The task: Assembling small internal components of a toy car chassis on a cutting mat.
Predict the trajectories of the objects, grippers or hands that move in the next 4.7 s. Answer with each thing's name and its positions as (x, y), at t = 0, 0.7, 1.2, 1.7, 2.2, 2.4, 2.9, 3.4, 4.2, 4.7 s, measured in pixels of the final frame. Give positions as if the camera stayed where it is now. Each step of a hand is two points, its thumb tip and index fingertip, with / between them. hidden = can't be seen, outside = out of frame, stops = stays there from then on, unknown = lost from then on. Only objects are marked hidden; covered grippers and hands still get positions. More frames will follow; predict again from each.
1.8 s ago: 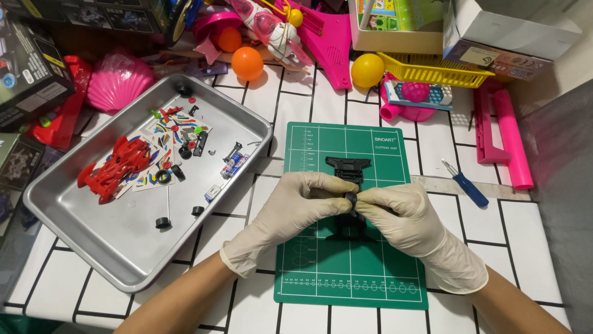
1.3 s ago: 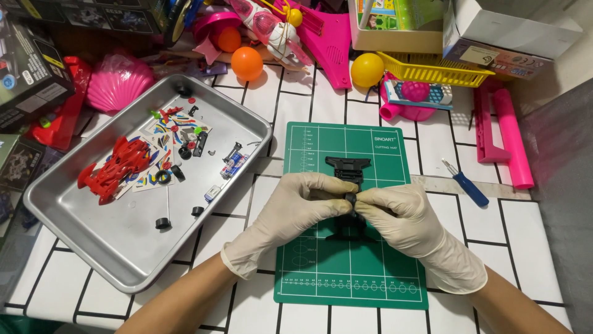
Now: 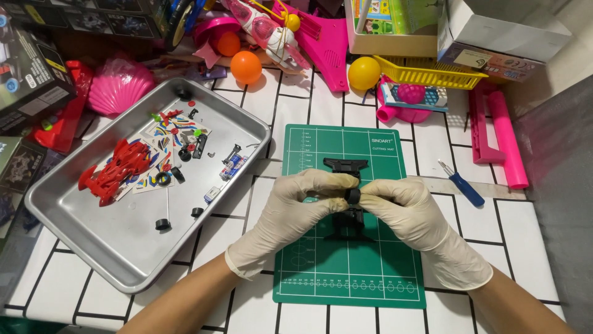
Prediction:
black wheel on metal axle: (353, 196) (353, 206) (353, 206) (352, 189) (349, 182) (348, 184) (348, 188) (346, 184) (370, 175) (386, 172)
left hand: (353, 207)/(350, 177) (356, 217)/(352, 198) (357, 217)/(351, 200) (353, 199)/(350, 175) (349, 194)/(344, 170) (346, 195)/(344, 173) (348, 198)/(346, 174) (347, 193)/(346, 169) (350, 194)/(349, 171) (344, 189)/(346, 171)
right hand: (356, 197)/(352, 199) (359, 208)/(352, 210) (359, 206)/(352, 213) (356, 191)/(349, 192) (363, 186)/(360, 188) (365, 185)/(360, 190) (363, 187)/(358, 189) (364, 186)/(359, 184) (380, 170)/(380, 166) (396, 167)/(396, 166)

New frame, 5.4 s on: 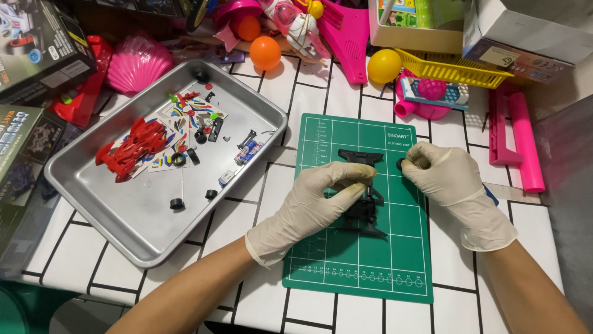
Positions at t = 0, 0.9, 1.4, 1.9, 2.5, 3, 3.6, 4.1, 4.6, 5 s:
black wheel on metal axle: (177, 204) (177, 204) (177, 204) hidden hidden hidden hidden hidden hidden (371, 188)
small black wheel: (200, 136) (200, 136) (200, 136) (200, 136) (200, 136) (200, 136) (196, 127) (193, 119) (365, 176) (362, 183)
left hand: (362, 188)/(372, 173) (184, 182)/(179, 173) (167, 180)/(165, 172) (177, 186)/(170, 174) (300, 186)/(302, 180) (384, 210)/(385, 195) (205, 137)/(208, 124) (198, 136)/(203, 119) (362, 181)/(372, 162) (368, 192)/(370, 169)
right hand: (406, 164)/(408, 166) (401, 185)/(403, 183) (396, 192)/(398, 189) (396, 197)/(398, 190) (381, 212)/(381, 197) (376, 209)/(369, 195) (403, 181)/(390, 181) (398, 185)/(391, 186) (391, 191)/(385, 188) (381, 190)/(377, 197)

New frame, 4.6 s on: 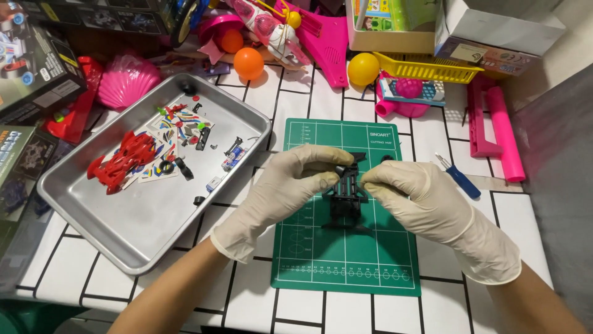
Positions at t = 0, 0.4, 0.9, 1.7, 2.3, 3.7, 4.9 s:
small black wheel: (339, 173) (340, 182) (341, 184) (342, 188) stops
left hand: (338, 179)/(346, 160) (346, 189)/(348, 168) (345, 193)/(347, 170) (345, 194)/(347, 171) (343, 195)/(345, 174) stops
right hand: (369, 187)/(363, 184) (360, 187)/(356, 193) (359, 188)/(355, 194) (360, 193)/(353, 203) (358, 193)/(352, 207) (360, 189)/(356, 195) (357, 191)/(355, 196)

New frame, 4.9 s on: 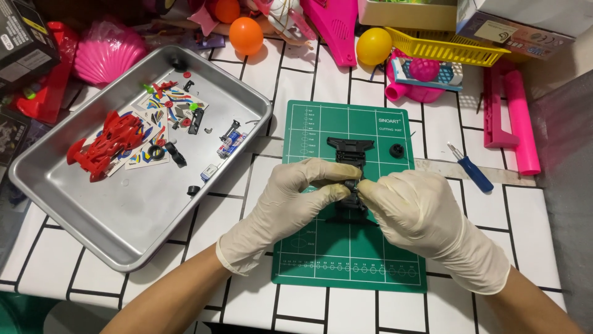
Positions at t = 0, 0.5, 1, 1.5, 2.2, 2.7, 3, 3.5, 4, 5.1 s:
right hand: (368, 188)/(365, 193) (366, 192)/(355, 197) (365, 192)/(357, 199) (364, 196)/(360, 210) (363, 191)/(355, 197) (361, 192)/(352, 202) (358, 191)/(352, 203) (369, 185)/(356, 190) (371, 185)/(372, 200) (370, 180)/(365, 184)

